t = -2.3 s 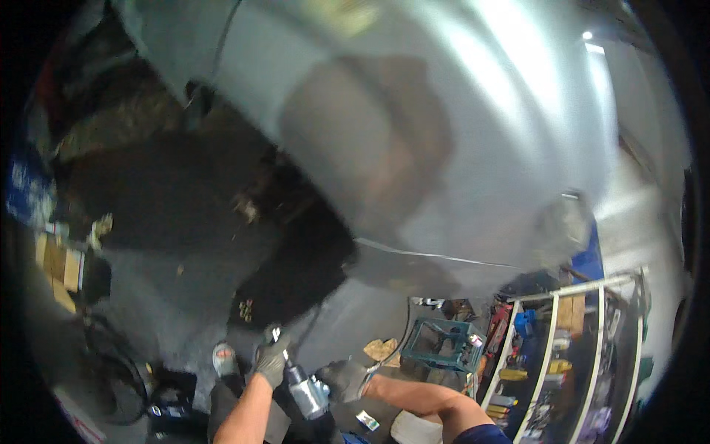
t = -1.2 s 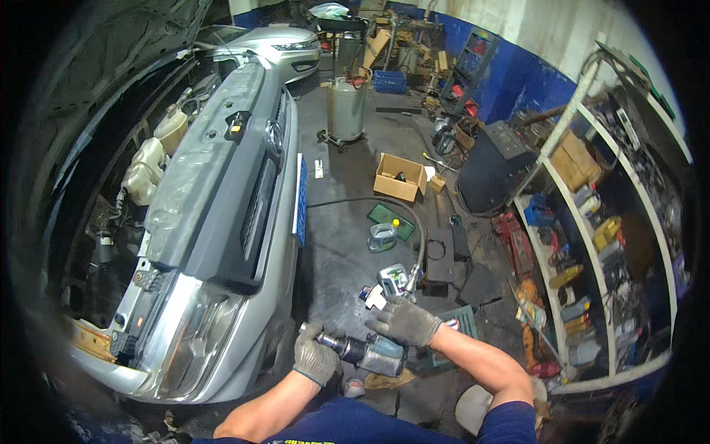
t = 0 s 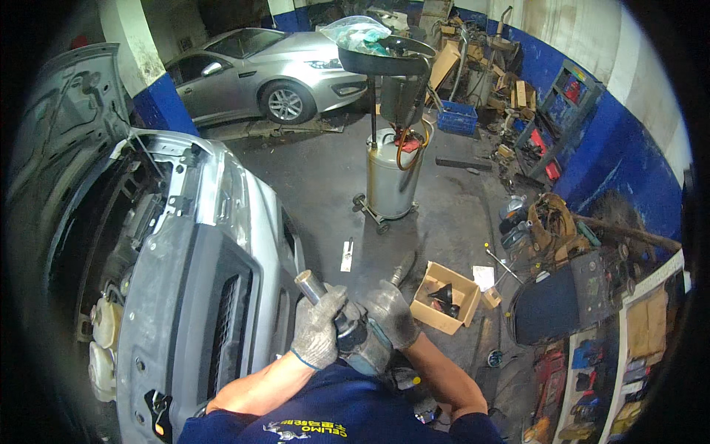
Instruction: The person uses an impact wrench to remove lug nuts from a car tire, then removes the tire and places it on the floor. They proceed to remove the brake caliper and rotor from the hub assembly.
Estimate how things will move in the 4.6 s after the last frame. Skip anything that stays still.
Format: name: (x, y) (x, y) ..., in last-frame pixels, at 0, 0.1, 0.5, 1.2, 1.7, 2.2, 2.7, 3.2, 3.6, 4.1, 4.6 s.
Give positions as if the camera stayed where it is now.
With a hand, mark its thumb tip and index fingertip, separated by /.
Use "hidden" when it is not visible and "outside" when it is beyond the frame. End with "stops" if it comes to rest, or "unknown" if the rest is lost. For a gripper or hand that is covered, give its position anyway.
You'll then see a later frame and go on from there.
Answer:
pneumatic impact wrench: (362, 342) (363, 313) (330, 174) (297, 104) (254, 103) (228, 139) (255, 160) (257, 155) (260, 157) stops
black air hose: (408, 260) (397, 231) hidden hidden (259, 95) (205, 125) (219, 153) (224, 149) (229, 149) stops
left hand: (341, 291)/(345, 308) (343, 253)/(347, 270) (315, 123)/(317, 127) (281, 72)/(285, 73) (237, 88)/(240, 89) (208, 155)/(211, 154) (238, 177)/(240, 180) (241, 164)/(242, 168) stops
right hand: (368, 310)/(363, 304) (364, 279)/(361, 274) (331, 162)/(331, 162) (298, 110)/(294, 107) (261, 110)/(254, 107) (224, 141)/(223, 143) (244, 164)/(243, 168) (253, 159)/(251, 164) (261, 162)/(257, 169) stops

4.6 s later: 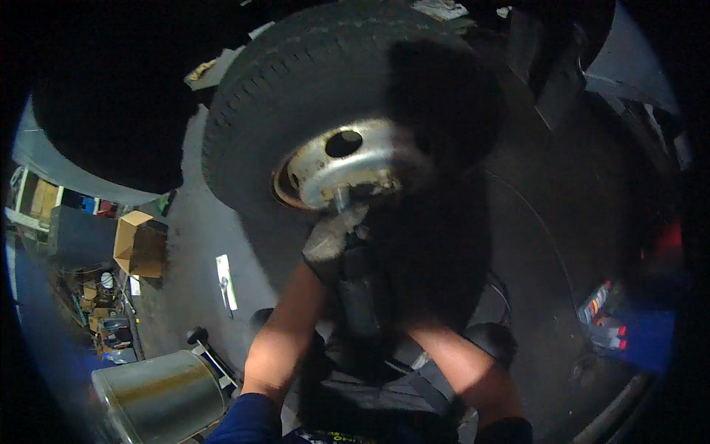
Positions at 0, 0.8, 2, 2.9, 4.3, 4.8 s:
pneumatic impact wrench: (362, 297) (374, 292) (376, 289) (369, 288) (370, 295) (395, 317)
black air hose: (503, 294) (491, 307) (519, 294) (533, 299) (530, 308) (534, 320)
left hand: (356, 207)/(362, 212) (363, 202)/(372, 197) (370, 218)/(371, 201) (355, 189)/(359, 196) (349, 206)/(362, 219) (373, 250)/(385, 257)
right hand: (378, 290)/(383, 265) (370, 333)/(365, 317) (397, 290)/(400, 258) (393, 289)/(392, 257) (393, 287)/(394, 254) (418, 299)/(414, 270)

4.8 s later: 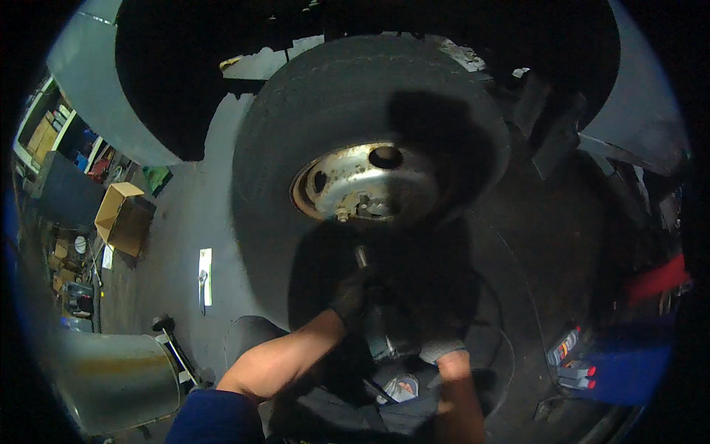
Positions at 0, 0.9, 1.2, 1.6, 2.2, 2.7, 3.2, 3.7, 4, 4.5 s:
pneumatic impact wrench: (386, 331) (419, 338) (403, 328) (381, 308) (371, 303) (377, 332) (391, 349) (387, 360) (376, 320) (358, 303)
black air hose: (506, 342) (483, 319) (476, 312) (491, 313) (510, 321) (500, 344) (500, 376) (504, 377) (514, 340) (490, 346)
left hand: (376, 270)/(384, 278) (390, 301)/(402, 306) (381, 279)/(390, 281) (365, 251)/(373, 256) (372, 243)/(372, 248) (373, 278)/(374, 284) (386, 319)/(395, 330) (381, 307)/(388, 317) (358, 255)/(365, 261) (354, 232)/(360, 240)

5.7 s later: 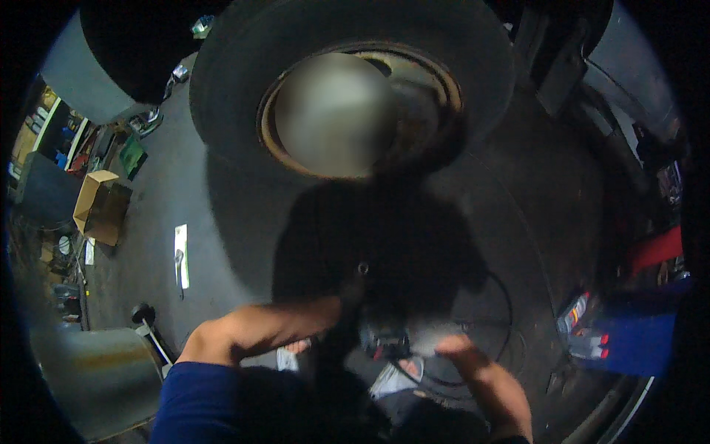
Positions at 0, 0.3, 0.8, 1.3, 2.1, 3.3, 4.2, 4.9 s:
pneumatic impact wrench: (385, 336) (394, 338) (400, 268) (396, 261) (397, 286) (414, 240) (424, 250) (417, 305)
black air hose: (519, 342) (505, 329) (547, 297) (519, 297) (541, 315) (549, 293) (550, 305) (540, 330)
left hand: (381, 276)/(387, 284) (388, 286)/(394, 295) (393, 199)/(391, 203) (393, 201)/(391, 197) (393, 215)/(395, 226) (421, 155)/(422, 154) (425, 172)/(425, 174) (402, 244)/(406, 251)
right hand: (404, 328)/(395, 304) (415, 332)/(408, 309) (433, 270)/(430, 242) (423, 267)/(422, 236) (425, 277)/(425, 243) (436, 244)/(445, 214) (446, 256)/(463, 214) (461, 298)/(452, 272)

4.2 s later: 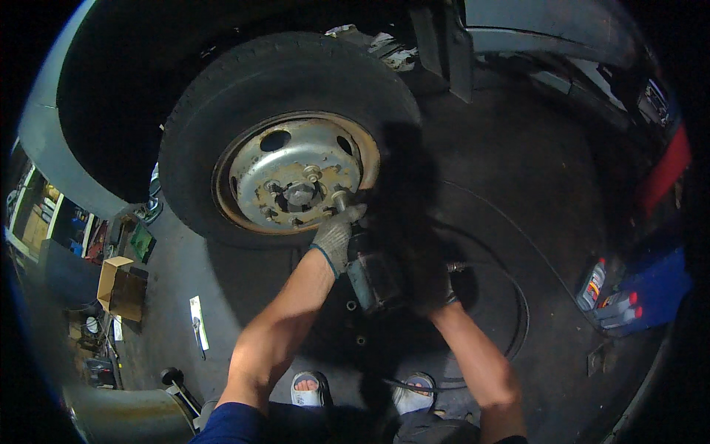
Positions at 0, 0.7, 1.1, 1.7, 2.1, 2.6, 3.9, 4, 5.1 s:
pneumatic impact wrench: (375, 277) (398, 329) (353, 274) (351, 263) (353, 264) (353, 274) (383, 328) (380, 324) (393, 339)
black air hose: (521, 297) (530, 324) (517, 283) (507, 281) (518, 277) (511, 291) (519, 307) (516, 305) (520, 311)
left hand: (363, 207)/(365, 209) (372, 276)/(380, 281) (328, 188)/(337, 187) (328, 177)/(334, 176) (330, 178)/(334, 175) (331, 181)/(335, 182) (364, 277)/(375, 281) (357, 261)/(367, 265) (368, 284)/(374, 291)
right hand: (394, 278)/(394, 236) (436, 313)/(420, 290) (387, 261)/(371, 228) (379, 263)/(372, 222) (385, 258)/(373, 221) (381, 274)/(374, 239) (406, 316)/(397, 293) (400, 308)/(390, 284) (408, 325)/(399, 296)

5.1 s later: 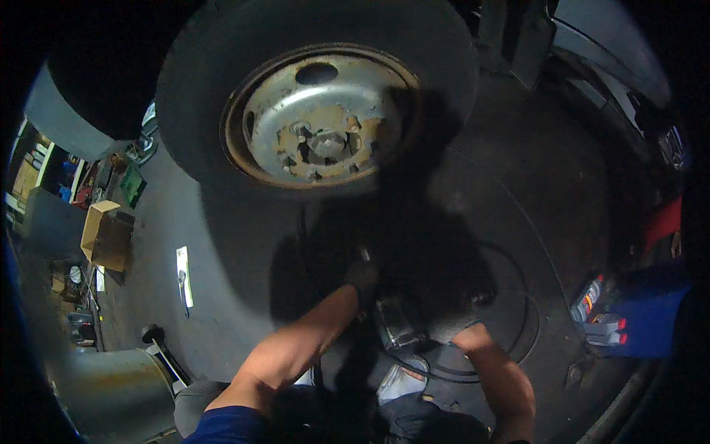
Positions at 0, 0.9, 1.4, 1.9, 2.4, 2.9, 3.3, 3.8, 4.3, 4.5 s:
pneumatic impact wrench: (399, 319) (433, 350) (453, 339) (460, 337) stops
black air hose: (537, 313) (536, 324) (536, 338) (549, 350) stops
handful of lug nuts: hidden (362, 294) (365, 301) (375, 312) (359, 298) (423, 330) (537, 337) (551, 333) (560, 347) (560, 347)
left hand: (379, 255)/(382, 263) (421, 294)/(427, 299) (375, 289)/(375, 266) (370, 309)/(378, 291) (362, 299)/(364, 287) (448, 334)/(451, 323) (379, 305)/(384, 292) (300, 289)/(308, 277) (310, 228)/(308, 224) (263, 181)/(270, 183)
right hand: (421, 307)/(417, 275) (455, 342)/(458, 339) (456, 327)/(455, 311) (372, 307)/(370, 299) (372, 291)/(369, 288) (418, 319)/(419, 311) (525, 342)/(531, 331) (549, 331)/(553, 332) (505, 268)/(515, 251) (432, 194)/(442, 165)

